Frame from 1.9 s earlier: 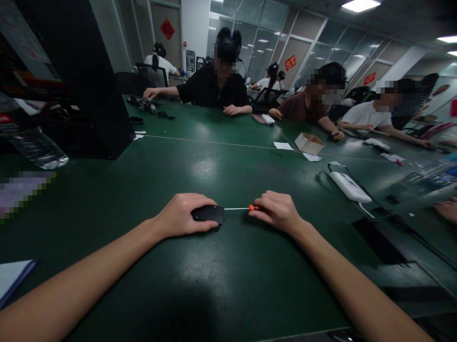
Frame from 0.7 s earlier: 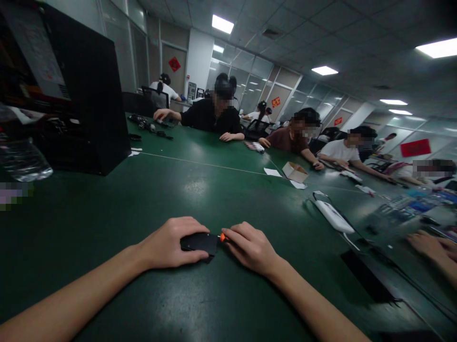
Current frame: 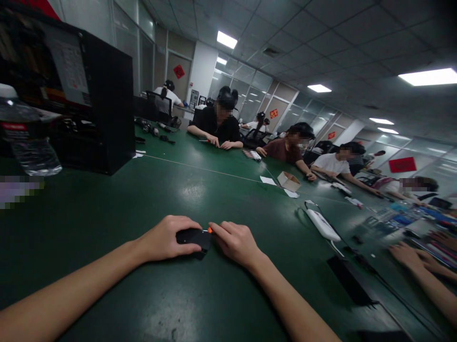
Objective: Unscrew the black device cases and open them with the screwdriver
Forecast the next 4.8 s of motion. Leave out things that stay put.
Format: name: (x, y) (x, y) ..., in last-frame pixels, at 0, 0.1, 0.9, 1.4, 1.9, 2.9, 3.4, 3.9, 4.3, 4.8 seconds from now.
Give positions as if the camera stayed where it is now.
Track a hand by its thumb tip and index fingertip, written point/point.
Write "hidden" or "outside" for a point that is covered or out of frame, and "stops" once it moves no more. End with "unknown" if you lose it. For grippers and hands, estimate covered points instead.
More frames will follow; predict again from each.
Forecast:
orange and black screwdriver: (211, 231) (211, 231) (224, 227) (210, 232) (208, 256) stops
black device case lid: (193, 237) (194, 236) (193, 239) (194, 237) (194, 236) (193, 219) (189, 212) (188, 210) (190, 213) (200, 227)
black device case base with green circuit board: (196, 244) (197, 244) (195, 247) (196, 244) (195, 244) (193, 241) (194, 249) (232, 221) (307, 228) (312, 233)
left hand: (200, 250)/(203, 231) (200, 252)/(204, 232) (198, 254)/(202, 234) (200, 253)/(204, 229) (198, 250)/(204, 227) (194, 213)/(193, 226) (191, 204)/(192, 219) (190, 210)/(190, 207) (192, 213)/(190, 214) (197, 228)/(194, 230)
right hand: (216, 234)/(210, 226) (215, 236)/(209, 227) (225, 229)/(222, 225) (213, 240)/(209, 227) (207, 249)/(204, 235) (204, 253)/(210, 224) (200, 266)/(197, 241) (237, 234)/(237, 214) (307, 228)/(314, 228) (267, 210)/(266, 211)

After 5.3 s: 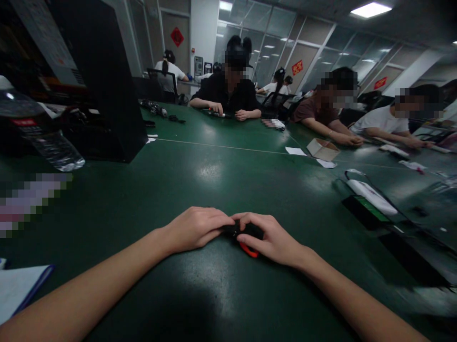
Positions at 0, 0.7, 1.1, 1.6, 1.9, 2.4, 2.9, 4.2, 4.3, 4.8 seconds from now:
black device case lid: (239, 229) (362, 199) (364, 199) (366, 199) (365, 201) (362, 198) (360, 200) hidden hidden hidden
right hand: (238, 239)/(242, 235) (362, 205)/(365, 203) (368, 206)/(369, 202) (369, 205)/(369, 201) (374, 207)/(369, 202) (369, 203)/(360, 194) (367, 204)/(360, 195) (342, 200)/(355, 199) (341, 202)/(354, 199) (359, 201)/(376, 194)

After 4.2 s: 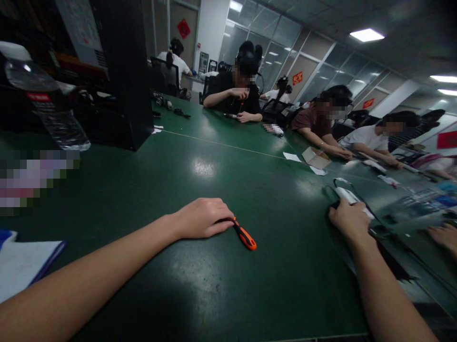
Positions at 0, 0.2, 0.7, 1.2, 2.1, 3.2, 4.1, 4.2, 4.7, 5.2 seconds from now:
orange and black screwdriver: (241, 232) (241, 232) (241, 232) (241, 232) (235, 229) (274, 193) (262, 176) (259, 176) (263, 178) (269, 180)
black device case lid: hidden hidden hidden (366, 239) (228, 203) (230, 207) stops
black device case base with green circuit board: hidden hidden hidden (366, 247) (230, 211) (233, 216) stops
left hand: (232, 226)/(236, 223) (231, 226)/(236, 224) (230, 223)/(235, 221) (230, 221)/(236, 220) (230, 210)/(232, 199) (235, 215)/(234, 203) stops
right hand: (331, 204)/(341, 203) (329, 205)/(340, 204) (345, 205)/(359, 200) (348, 241)/(356, 239) (240, 241)/(239, 226) (284, 186)/(287, 179) (254, 183)/(262, 151) (250, 182)/(259, 151) (251, 187)/(274, 155) (258, 192)/(285, 158)

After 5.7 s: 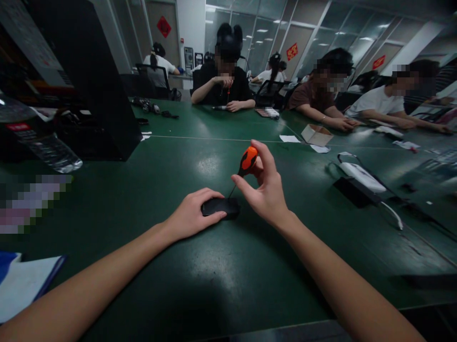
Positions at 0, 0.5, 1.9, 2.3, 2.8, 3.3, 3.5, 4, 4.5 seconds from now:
orange and black screwdriver: (243, 168) (241, 176) (240, 182) (237, 182) (217, 226) (205, 252) (221, 221) (234, 188) (232, 183)
right hand: (235, 178)/(249, 141) (232, 185)/(246, 148) (230, 190)/(258, 153) (228, 193)/(250, 158) (203, 245)/(203, 229) (187, 297)/(204, 251) (206, 238)/(202, 223) (229, 198)/(241, 161) (226, 197)/(234, 157)

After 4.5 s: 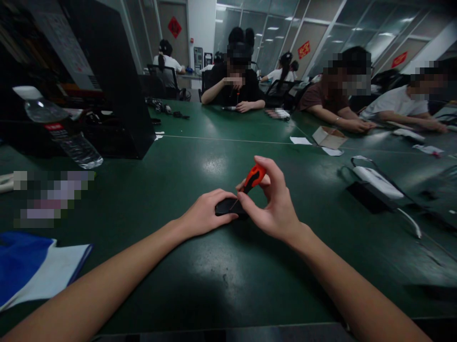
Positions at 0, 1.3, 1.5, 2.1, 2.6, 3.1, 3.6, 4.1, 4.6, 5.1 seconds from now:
orange and black screwdriver: (249, 183) (283, 176) (278, 179) (278, 178) (279, 179) (273, 182) (266, 187) (262, 188) (248, 186) (247, 189)
right hand: (241, 196)/(254, 159) (281, 163)/(295, 151) (281, 163)/(291, 155) (280, 164)/(291, 156) (281, 164)/(293, 156) (277, 166)/(287, 160) (269, 168)/(277, 163) (263, 168)/(265, 169) (253, 173)/(258, 174) (249, 177)/(256, 181)

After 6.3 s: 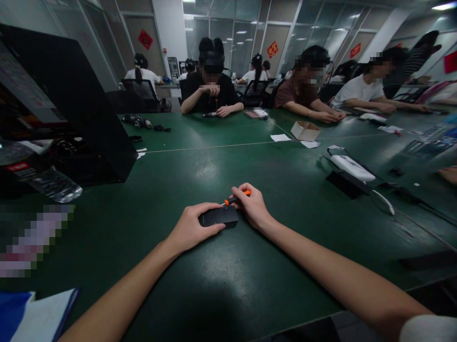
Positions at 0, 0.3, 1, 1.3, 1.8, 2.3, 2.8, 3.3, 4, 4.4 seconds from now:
orange and black screwdriver: (231, 199) (231, 199) (241, 191) (228, 189) (222, 198) (221, 206) stops
black device case lid: (218, 216) (218, 216) (212, 206) (196, 193) (191, 191) (195, 194) (200, 195) (197, 196) (200, 192) (208, 191)
black device case base with green circuit board: (222, 224) (222, 224) (219, 220) (219, 220) (219, 220) (219, 220) (211, 228) (206, 236) (324, 211) (384, 209)
left hand: (223, 226)/(224, 207) (223, 226)/(224, 207) (219, 214)/(218, 199) (193, 186)/(203, 191) (189, 185)/(199, 186) (189, 185)/(203, 189) (201, 189)/(208, 199) (196, 188)/(204, 196) (199, 192)/(206, 188) (209, 198)/(208, 189)
right hand: (231, 187)/(238, 193) (232, 186)/(238, 193) (244, 177)/(247, 184) (230, 189)/(232, 189) (226, 198)/(224, 200) (226, 194)/(222, 198) (208, 241)/(200, 221) (205, 251)/(189, 234) (327, 218)/(318, 198) (376, 212)/(378, 196)

